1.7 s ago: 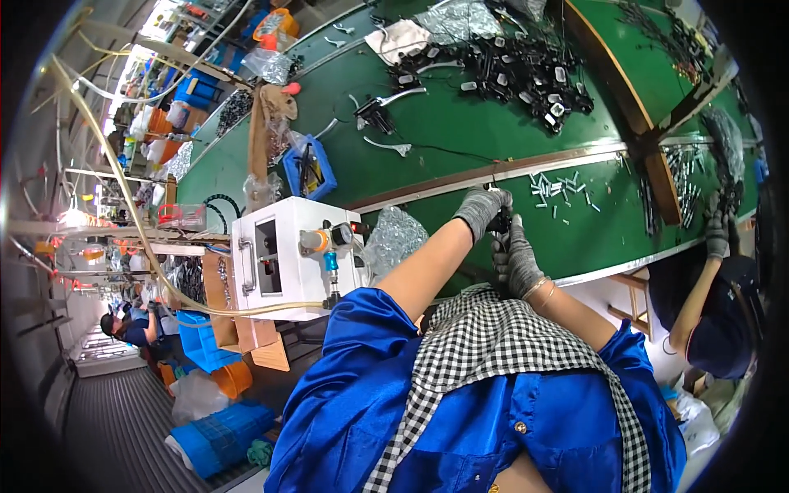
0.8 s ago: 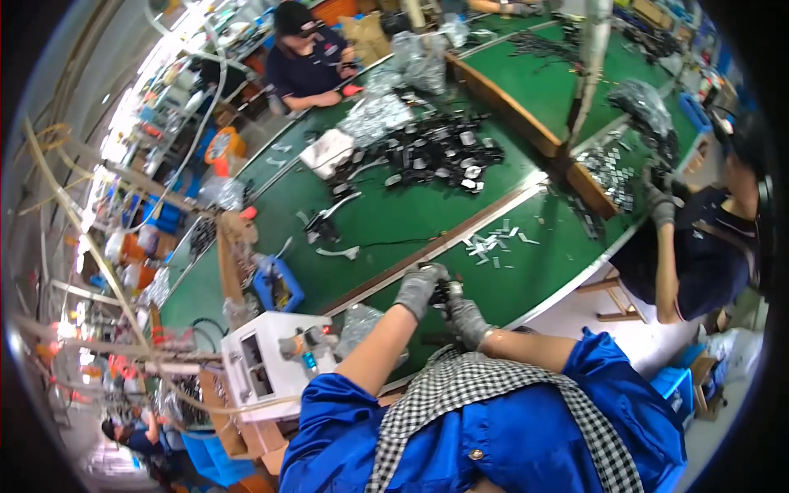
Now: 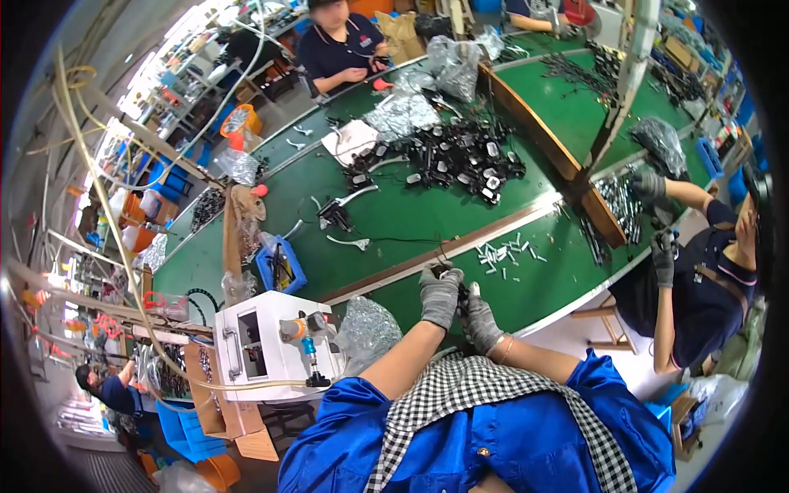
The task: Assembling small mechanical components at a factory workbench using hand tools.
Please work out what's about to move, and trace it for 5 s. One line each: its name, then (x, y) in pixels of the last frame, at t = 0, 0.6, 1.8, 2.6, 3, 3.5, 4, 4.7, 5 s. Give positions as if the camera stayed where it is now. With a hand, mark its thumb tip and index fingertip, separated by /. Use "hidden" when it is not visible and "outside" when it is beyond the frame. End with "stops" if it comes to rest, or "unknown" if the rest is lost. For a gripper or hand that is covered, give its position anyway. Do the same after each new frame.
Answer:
black brake lever assembly with silver handle and cable: (461, 293) (461, 291) (461, 275) (456, 255) (457, 253) (452, 266) (451, 284) stops
left hand: (453, 265)/(445, 262) (461, 268)/(453, 266) (455, 253)/(444, 256) (450, 238)/(441, 240) (455, 240)/(443, 244) (447, 246)/(438, 252) (449, 264)/(443, 270) (451, 270)/(447, 278) (439, 259)/(437, 264)
right hand: (474, 283)/(457, 304) (473, 285)/(455, 304) (467, 268)/(455, 283) (460, 262)/(459, 272) (466, 263)/(469, 268) (460, 263)/(454, 285) (461, 277)/(455, 299) (462, 282)/(461, 305) (457, 279)/(456, 290)

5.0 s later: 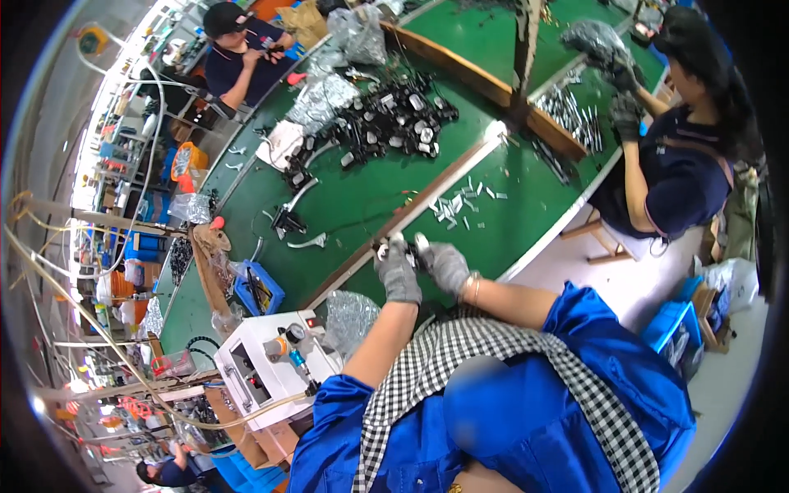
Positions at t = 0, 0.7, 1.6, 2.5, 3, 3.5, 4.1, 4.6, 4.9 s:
black brake lever assembly with silver handle and cable: (412, 256) (380, 229) (404, 254) (397, 274) (362, 277) (396, 327) (441, 356) (439, 359) (404, 318)
left hand: (392, 233)/(392, 238) (371, 201)/(374, 216) (401, 227)/(397, 235) (389, 249)/(387, 258) (345, 263)/(340, 246) (421, 358)/(386, 318) (441, 363)/(427, 352) (434, 358)/(416, 347) (427, 303)/(406, 289)
right hand: (417, 247)/(422, 257) (399, 208)/(397, 254) (411, 244)/(412, 273) (401, 295)/(403, 290) (387, 293)/(394, 258) (422, 316)/(408, 279) (435, 309)/(410, 300) (438, 303)/(412, 301) (422, 303)/(404, 283)

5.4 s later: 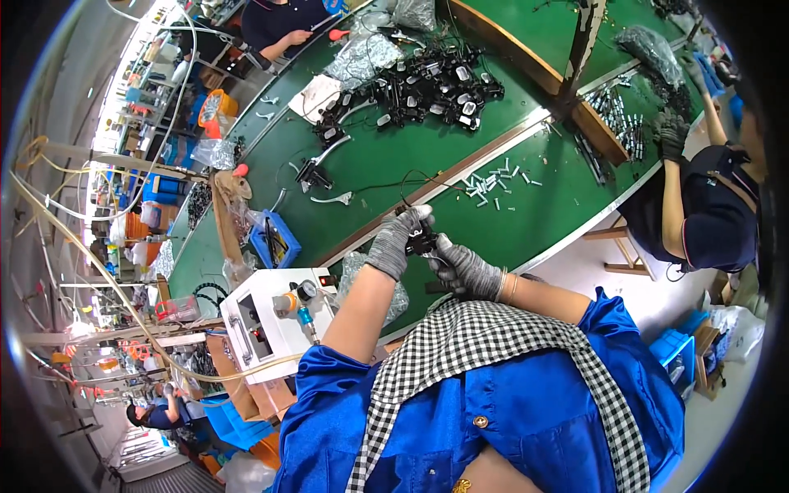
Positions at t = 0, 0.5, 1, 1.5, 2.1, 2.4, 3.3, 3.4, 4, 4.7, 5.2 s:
black brake lever assembly with silver handle and cable: (419, 239) (439, 240) (399, 194) (332, 80) (328, 126) stops
black brake housing with cable: (319, 180) (319, 180) (319, 180) (319, 180) (316, 175) (355, 166) (367, 224) (371, 219) (361, 192) (401, 279) (364, 261)
curved silver lever blade: (333, 200) (333, 200) (333, 200) (333, 200) (333, 200) (333, 200) (333, 200) (333, 200) (333, 200) (320, 200) (348, 169)
left hand: (426, 208)/(424, 214) (437, 216)/(436, 221) (393, 182)/(395, 187) (406, 226)/(404, 226) (330, 176)/(308, 178) (361, 164)/(349, 159) (360, 219)/(372, 217) (360, 214)/(378, 220) (355, 225)/(358, 222) (404, 269)/(409, 268) (349, 253)/(357, 250)
right hand: (440, 235)/(438, 268) (452, 238)/(448, 264) (430, 227)/(434, 240) (343, 94)/(353, 91) (411, 183)/(413, 179) (402, 160)/(401, 156) (374, 210)/(375, 210) (378, 209)/(383, 214) (373, 186)/(382, 196) (335, 202)/(332, 203) (356, 167)/(355, 178)

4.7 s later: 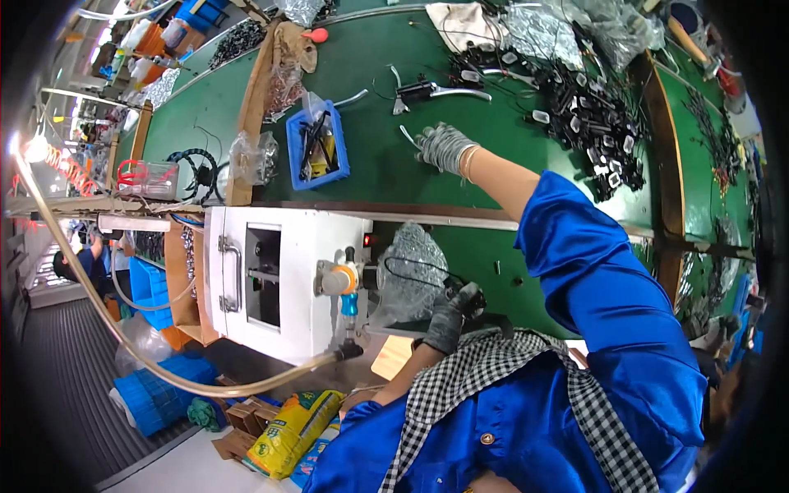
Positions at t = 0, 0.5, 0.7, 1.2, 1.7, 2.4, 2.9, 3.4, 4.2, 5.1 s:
black brake housing with cable: (466, 299) (468, 281) (484, 260) (554, 293) (561, 296) (548, 309) (532, 310) (516, 314) (515, 306) (542, 311)
curved silver lever blade: (413, 139) (498, 149) (566, 271) (595, 348) (568, 339) (563, 339) (542, 328) (524, 324) (520, 325) (536, 344)
left hand: (473, 289)/(474, 287) (448, 255)/(458, 256) (471, 228)/(478, 232) (559, 263)/(552, 261) (560, 265)/(562, 270) (557, 283)/(549, 278) (544, 286)/(536, 281) (532, 288)/(522, 285) (526, 286)/(518, 283) (554, 300)/(543, 291)
right hand: (427, 153)/(421, 150) (502, 151)/(490, 159) (570, 275)/(548, 290) (583, 340)/(566, 334) (569, 329)/(547, 330) (553, 334)/(535, 339) (531, 326)/(516, 326) (514, 328)/(508, 325) (508, 324)/(498, 317) (570, 279)/(571, 271)

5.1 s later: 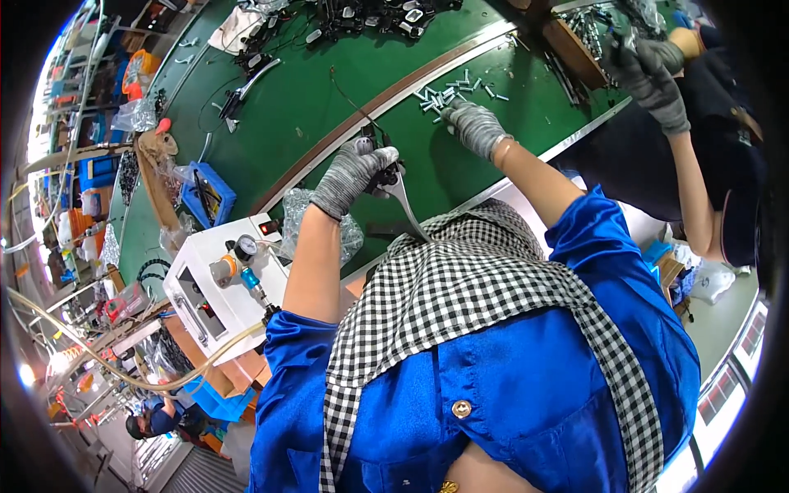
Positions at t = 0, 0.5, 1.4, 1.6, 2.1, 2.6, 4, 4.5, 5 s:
black brake housing with cable: (383, 170) (379, 171) (382, 167) (383, 164) (378, 168) (363, 139) (403, 153) (406, 157) (398, 151)
curved silver lever blade: (404, 202) (402, 204) (408, 209) (408, 208) (398, 199) (383, 150) hidden hidden hidden
small silver pin: (444, 116) (426, 129) (388, 177) hidden hidden hidden hidden hidden hidden
left hand: (395, 152)/(390, 154) (386, 152)/(385, 157) (393, 149)/(387, 159) (391, 146)/(387, 157) (389, 151)/(380, 158) (358, 112)/(352, 112) (395, 124)/(382, 125) (392, 131)/(382, 134) (393, 128)/(384, 126)
right hand: (454, 124)/(450, 117) (429, 126)/(431, 129) (398, 185)/(401, 175) (392, 179)/(401, 178) (385, 182)/(390, 185) (380, 139)/(385, 158) (416, 141)/(411, 169) (414, 149)/(411, 172) (410, 152)/(418, 175)

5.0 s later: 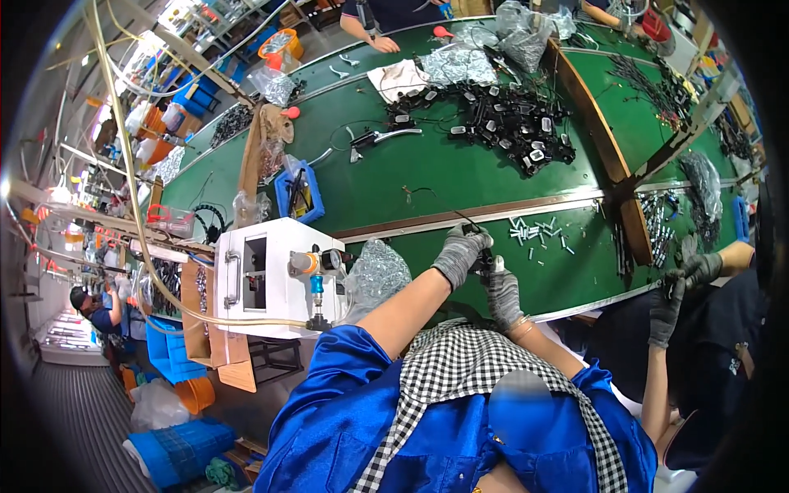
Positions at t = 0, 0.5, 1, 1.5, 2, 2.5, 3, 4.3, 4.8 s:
black brake housing with cable: (482, 256) (485, 258) (486, 257) (486, 255) (480, 248) (482, 261) (482, 234) (491, 314) (464, 263)
curved silver lever blade: hidden hidden hidden hidden hidden hidden hidden (514, 310) (477, 287)
left hand: (489, 237)/(483, 233) (488, 234)/(482, 230) (485, 239)/(479, 233) (485, 233)/(478, 227) (494, 225)/(487, 224) (490, 241)/(479, 239) (508, 241)/(494, 216) (475, 317)/(494, 303) (479, 258)/(474, 246)
right hand: (490, 262)/(484, 282) (490, 261)/(484, 274) (491, 262)/(480, 275) (494, 256)/(480, 274) (486, 257)/(480, 264) (497, 258)/(476, 284) (498, 250)/(514, 254) (494, 306)/(497, 268) (486, 263)/(467, 292)

